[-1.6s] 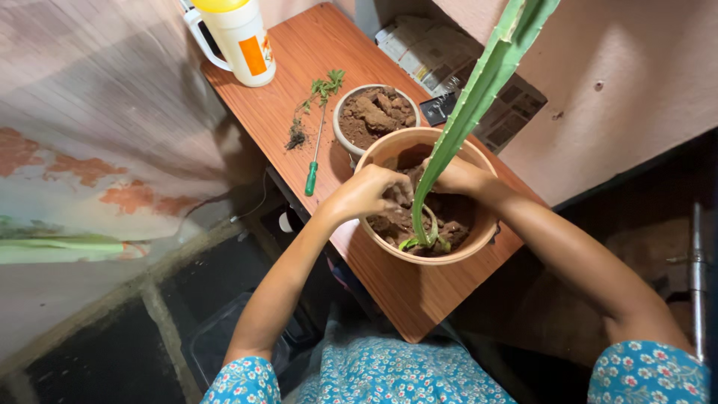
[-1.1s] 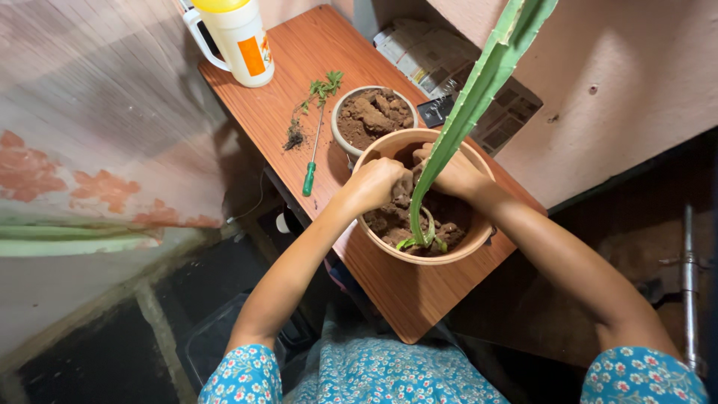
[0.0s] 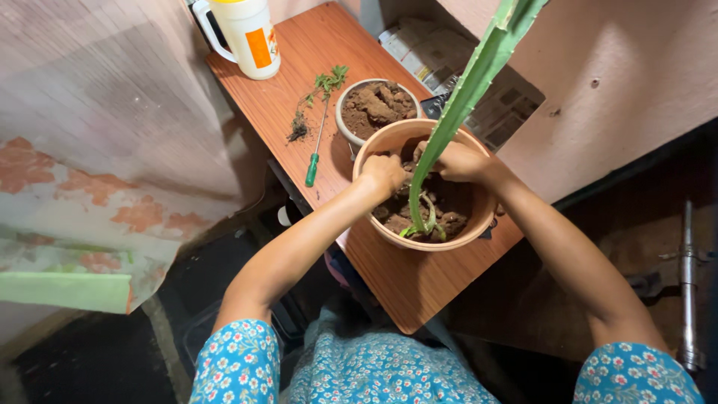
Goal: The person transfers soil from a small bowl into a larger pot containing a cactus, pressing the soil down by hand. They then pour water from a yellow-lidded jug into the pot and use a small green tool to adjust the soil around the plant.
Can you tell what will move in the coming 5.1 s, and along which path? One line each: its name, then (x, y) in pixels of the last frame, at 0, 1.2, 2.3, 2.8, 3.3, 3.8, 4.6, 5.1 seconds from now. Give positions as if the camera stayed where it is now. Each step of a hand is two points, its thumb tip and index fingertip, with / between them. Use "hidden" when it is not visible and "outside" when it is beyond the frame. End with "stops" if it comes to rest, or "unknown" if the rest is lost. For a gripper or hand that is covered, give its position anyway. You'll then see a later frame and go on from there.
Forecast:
left hand: (395, 173)/(392, 173) (407, 184)/(403, 185) (394, 177)/(413, 183) (396, 175)/(394, 174) (394, 161)/(414, 160) (379, 132)/(393, 126) (373, 127)/(363, 95) (364, 112)/(356, 87)
right hand: (437, 170)/(421, 162) (431, 190)/(430, 166) (448, 239)/(434, 216) (441, 186)/(434, 166) (440, 186)/(435, 179) (441, 170)/(432, 163) (399, 126)/(408, 96) (393, 120)/(403, 92)

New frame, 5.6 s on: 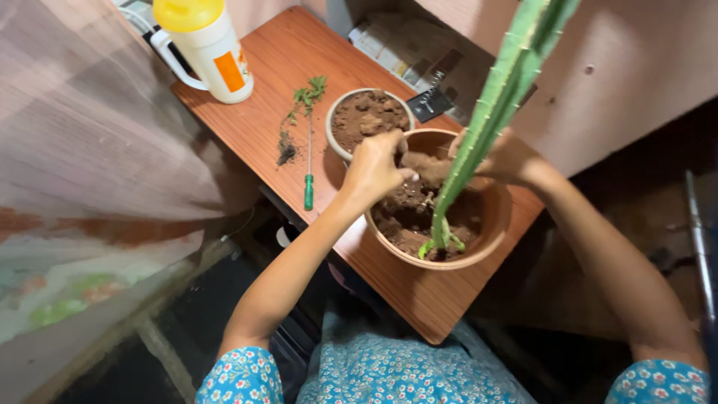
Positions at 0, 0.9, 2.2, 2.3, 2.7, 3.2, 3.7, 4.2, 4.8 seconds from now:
large brown soil clod: (427, 168) (426, 189) (419, 195) stops
left hand: (414, 176)/(400, 153) (409, 198)/(404, 193) (365, 138)/(354, 117) (367, 138)/(358, 121) (366, 139)/(361, 122) (405, 130)/(397, 111) (402, 163)/(403, 162) (405, 171)/(405, 171) (358, 112)/(347, 96)
right hand: (457, 173)/(456, 154) (444, 196)/(439, 179) (393, 124)/(388, 108) (391, 129)/(383, 110) (387, 134)/(385, 119) (431, 127)/(430, 110) (431, 173)/(431, 163) (428, 173)/(426, 164) (397, 120)/(388, 96)

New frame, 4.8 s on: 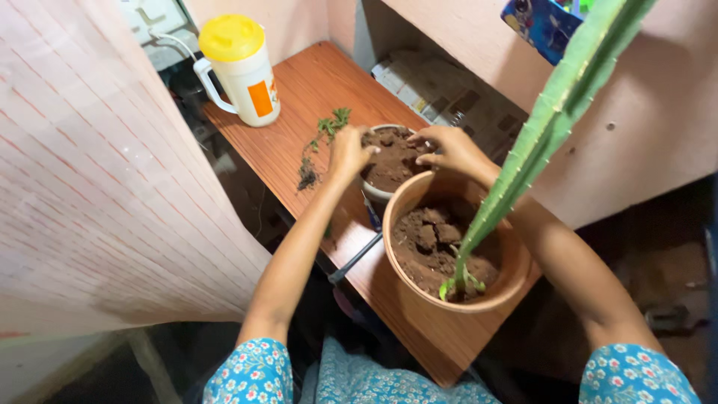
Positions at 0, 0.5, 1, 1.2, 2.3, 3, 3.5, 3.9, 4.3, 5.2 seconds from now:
left hand: (381, 151)/(371, 134) (393, 148)/(386, 136) (439, 229)/(442, 214) (431, 237)/(441, 224) (377, 180)/(370, 152) (382, 168)/(381, 152) (385, 164)/(382, 150) (413, 155)/(411, 140) (448, 214)/(447, 199) (372, 176)/(373, 150)
right hand: (419, 162)/(412, 139) (412, 152)/(407, 125) (467, 211)/(459, 204) (467, 233)/(461, 219) (396, 184)/(396, 151) (389, 177)/(392, 156) (389, 170)/(380, 161) (422, 166)/(411, 152) (447, 217)/(440, 210) (404, 168)/(400, 147)

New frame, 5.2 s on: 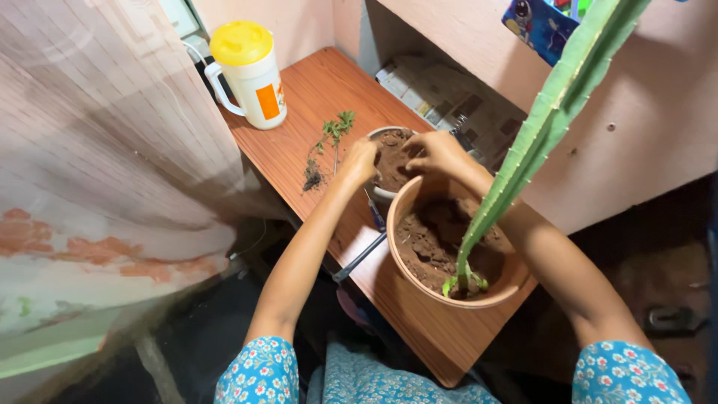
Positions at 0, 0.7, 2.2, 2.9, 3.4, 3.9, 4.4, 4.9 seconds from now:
left hand: (377, 174)/(379, 149) (386, 175)/(387, 152) (446, 169)/(447, 159) (450, 199)/(445, 195) (363, 129)/(379, 132) (368, 135)/(370, 132) (402, 139)/(396, 127) (377, 126)/(375, 126)
right hand: (409, 167)/(406, 146) (394, 183)/(398, 151) (458, 185)/(448, 175) (476, 213)/(465, 200) (428, 161)/(423, 149) (398, 157)/(387, 137) (417, 123)/(412, 113) (392, 156)/(382, 138)

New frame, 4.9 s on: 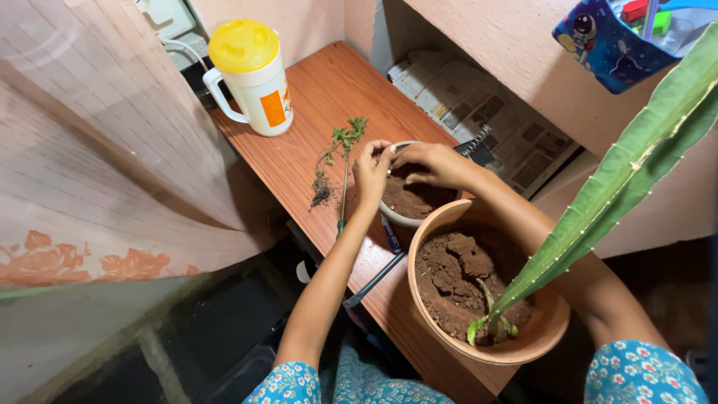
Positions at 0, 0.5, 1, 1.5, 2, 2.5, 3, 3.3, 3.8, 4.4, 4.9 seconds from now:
left hand: (391, 147)/(389, 147) (389, 150)/(385, 151) (392, 152)/(387, 152) (390, 151)/(387, 152) (377, 152)/(378, 152) (444, 158)/(445, 162) (481, 223)/(473, 213) (469, 232)/(465, 221) (470, 222)/(467, 220) (449, 178)/(446, 179) (454, 164)/(453, 164)
right hand: (408, 184)/(397, 165) (405, 198)/(387, 184) (405, 202)/(397, 195) (403, 193)/(402, 185) (383, 168)/(395, 178) (455, 178)/(477, 198) (479, 242)/(469, 231) (498, 245)/(491, 241) (552, 217)/(536, 202) (669, 283)/(666, 265) (663, 291)/(680, 279)

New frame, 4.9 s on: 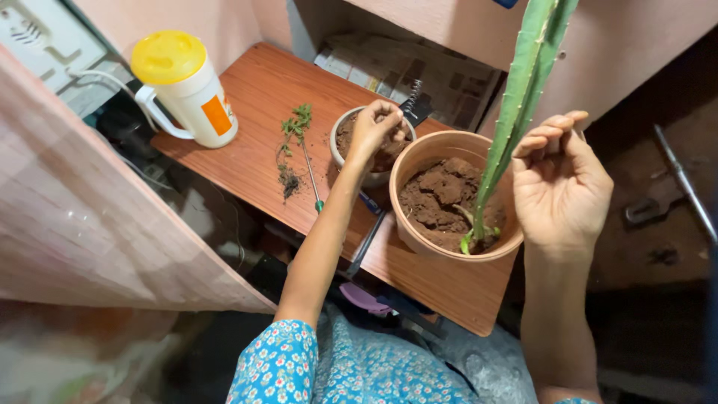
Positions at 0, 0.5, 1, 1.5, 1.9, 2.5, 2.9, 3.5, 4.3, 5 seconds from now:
left hand: (399, 113)/(398, 113) (383, 137)/(375, 126) (366, 133)/(366, 125) (357, 157)/(377, 135) (372, 151)/(383, 148) (358, 132)/(374, 137) (381, 101)/(399, 105) (491, 160)/(501, 187) (376, 120)/(386, 123) (367, 134)/(376, 117)
right hand: (573, 130)/(581, 116) (381, 135)/(386, 121) (367, 182)/(394, 164) (383, 171)/(398, 155) (379, 161)/(389, 154) (398, 165)/(396, 157) (426, 143)/(422, 132) (509, 209)/(492, 202) (388, 153)/(397, 132) (388, 161)/(393, 147)

